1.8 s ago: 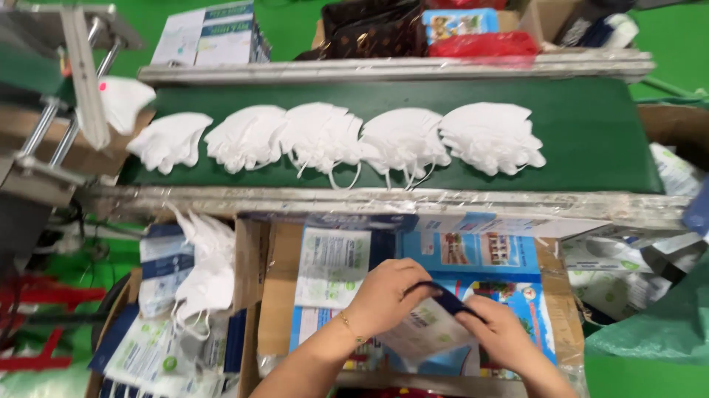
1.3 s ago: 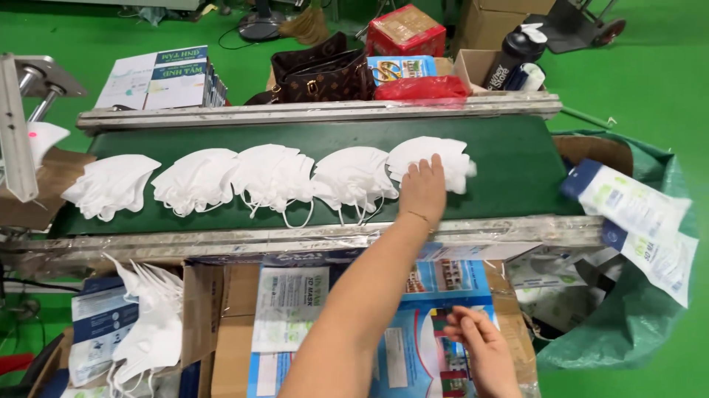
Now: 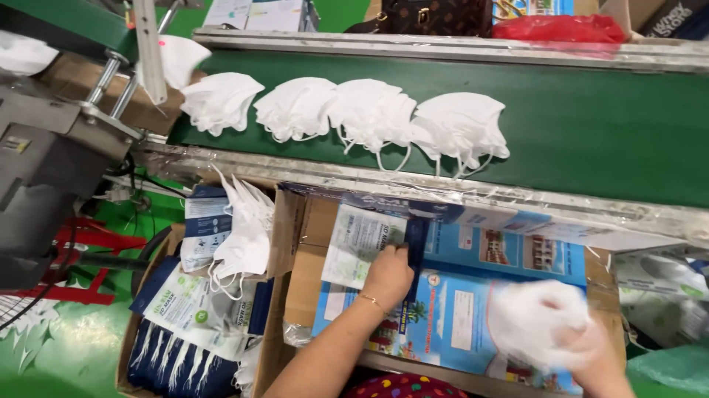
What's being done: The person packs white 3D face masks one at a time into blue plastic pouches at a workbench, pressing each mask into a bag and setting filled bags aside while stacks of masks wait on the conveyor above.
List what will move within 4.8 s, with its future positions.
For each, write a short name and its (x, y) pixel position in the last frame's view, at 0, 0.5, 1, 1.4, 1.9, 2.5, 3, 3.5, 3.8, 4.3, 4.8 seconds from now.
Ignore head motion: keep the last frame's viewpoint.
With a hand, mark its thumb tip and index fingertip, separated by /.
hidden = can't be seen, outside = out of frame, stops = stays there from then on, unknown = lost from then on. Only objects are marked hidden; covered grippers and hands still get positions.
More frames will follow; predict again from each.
blue and white mask pouch: (373, 252) (410, 247) (443, 307) (433, 317) (450, 323) (690, 251) hidden hidden hidden hidden hidden
blue and white mask pouch: hidden (397, 249) (397, 249) (397, 249) (397, 249) (397, 249) (397, 249) (397, 249) (397, 249) (381, 251) (425, 255)
stack of white masks: (539, 321) (459, 315) (482, 304) hidden hidden hidden hidden hidden hidden hidden hidden
stack of white masks: (460, 126) (460, 126) (460, 126) (460, 126) (460, 126) (460, 126) (645, 177) (500, 302) (503, 306) (534, 289) (455, 308)
left hand: (406, 265)/(405, 244) (435, 274)/(431, 272) (461, 280)/(457, 259) (467, 280)/(463, 280) (467, 293)/(467, 286) (541, 201)/(533, 159) (563, 184)/(564, 165) (464, 321)/(487, 260) (472, 311)/(498, 274) (417, 267)/(414, 244) (445, 284)/(436, 280)
right hand: (525, 315)/(522, 294) (466, 316)/(467, 286) (473, 317)/(466, 303) (466, 323)/(462, 312) (480, 322)/(484, 291) (635, 307)/(616, 293) (617, 301)/(608, 273) (478, 317)/(506, 279) (482, 310)/(482, 289) (525, 302)/(527, 285) (460, 317)/(466, 284)

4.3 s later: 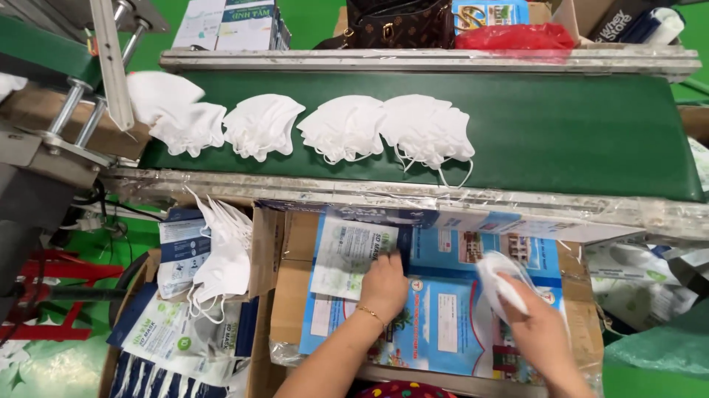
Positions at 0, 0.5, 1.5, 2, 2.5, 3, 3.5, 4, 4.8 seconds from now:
blue and white mask pouch: (360, 260) (399, 261) (433, 351) (440, 340) (692, 223) outside hidden hidden hidden
stack of white masks: (504, 285) (432, 310) hidden hidden hidden hidden hidden hidden hidden
stack of white masks: (427, 130) (427, 130) (427, 130) (427, 130) (528, 132) (549, 181) (465, 291) (478, 311) (474, 295)
left hand: (399, 273)/(395, 250) (425, 287)/(417, 284) (453, 309)/(448, 302) (452, 317)/(450, 309) (531, 181)/(516, 136) (510, 182)/(519, 169) (436, 301)/(438, 243) (420, 282)/(428, 254) (410, 263)/(405, 259)
right hand: (504, 298)/(504, 282) (443, 319)/(446, 286) (450, 340)/(445, 327) (461, 319)/(459, 311) (588, 297)/(573, 282) (578, 290)/(567, 262) (469, 307)/(487, 272) (489, 317)/(483, 300) (482, 318)/(479, 295)

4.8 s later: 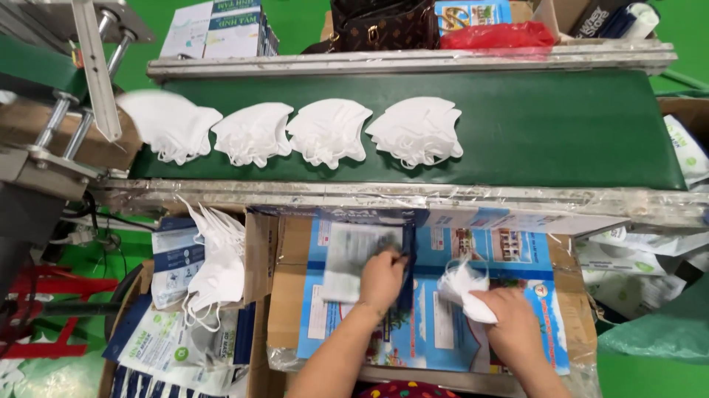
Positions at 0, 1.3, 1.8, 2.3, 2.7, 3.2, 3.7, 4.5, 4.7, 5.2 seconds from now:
blue and white mask pouch: (368, 263) (430, 327) (443, 324) (680, 156) (680, 156) (680, 156) (680, 156) hidden hidden hidden
blue and white mask pouch: hidden (393, 266) (393, 266) (393, 266) (393, 266) (393, 266) (387, 269) (389, 282) (414, 294) (428, 321)
stack of white masks: (415, 130) (415, 130) (415, 130) (424, 114) (483, 265) (468, 309) (521, 284) (464, 294) (455, 300) hidden
left hand: (404, 264)/(399, 261) (441, 295)/(439, 291) (445, 284)/(443, 279) (424, 138)/(419, 113) (460, 282)/(456, 238) (454, 338)/(473, 276) (425, 289)/(422, 268) (435, 300)/(427, 299) (429, 285)/(426, 274) (427, 286)/(426, 281)
right hand: (477, 316)/(473, 293) (456, 320)/(455, 305) (483, 311)/(482, 307) (536, 291)/(523, 276) (489, 293)/(490, 272) (450, 318)/(452, 296) (513, 300)/(516, 281) (452, 297)/(453, 291) (445, 319)/(439, 310) (448, 327)/(448, 307)

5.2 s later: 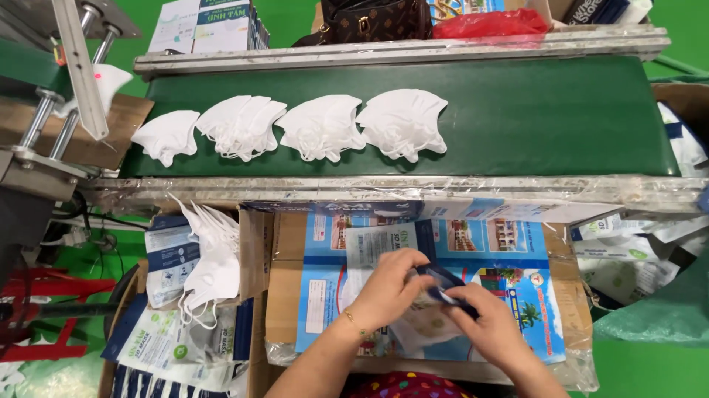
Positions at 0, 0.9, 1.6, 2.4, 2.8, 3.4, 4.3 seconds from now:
blue and white mask pouch: (427, 313) (495, 251) (651, 109) (651, 109) (651, 109) (651, 109) hidden
blue and white mask pouch: (384, 254) (384, 254) (384, 254) (384, 254) (377, 253) (372, 253) (418, 329)
stack of white masks: (402, 124) (402, 124) (504, 254) (482, 295) (580, 342) (441, 312) hidden
left hand: (425, 278)/(424, 272) (429, 220)/(422, 205) (469, 281)/(473, 239) (463, 301)/(487, 271) (401, 281)/(407, 252) (414, 264)/(405, 263) (433, 302)/(430, 300)
right hand: (447, 318)/(447, 298) (533, 270)/(524, 265) (505, 283)/(516, 248) (466, 303)/(467, 282) (551, 293)/(531, 282) (459, 320)/(459, 297) (444, 336)/(437, 328)

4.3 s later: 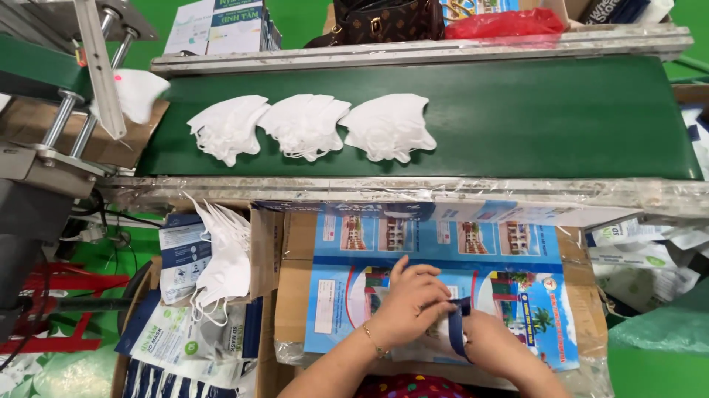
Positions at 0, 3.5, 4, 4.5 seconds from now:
bunch of empty mask pouches: (188, 335) (175, 377) outside (324, 321)
left hand: (445, 303)/(442, 301) outside (145, 394)/(158, 386) (295, 260)/(299, 257)

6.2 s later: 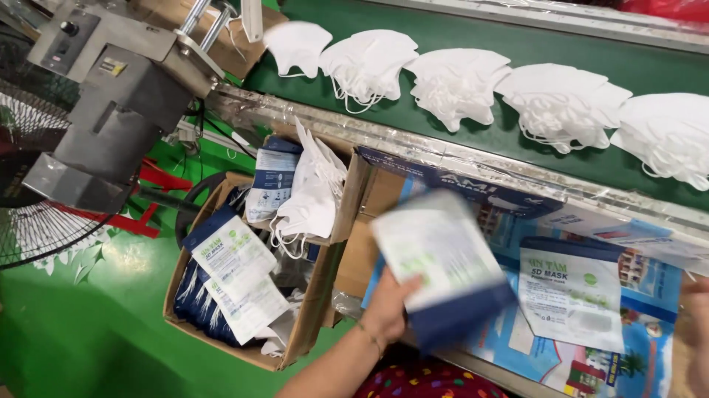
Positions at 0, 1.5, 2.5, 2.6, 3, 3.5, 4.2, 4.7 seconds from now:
stack of white masks: (667, 136) (667, 136) (667, 136) (667, 136) (661, 129) (533, 257) (526, 309) (523, 313)
bunch of empty mask pouches: (443, 269) (420, 236) stops
left hand: (431, 290)/(429, 263) (476, 327)/(485, 295) (540, 204)/(552, 166) (670, 215)/(703, 170) (704, 160)/outside (562, 278)/(570, 253) (545, 327)/(586, 274) (525, 319)/(568, 288)

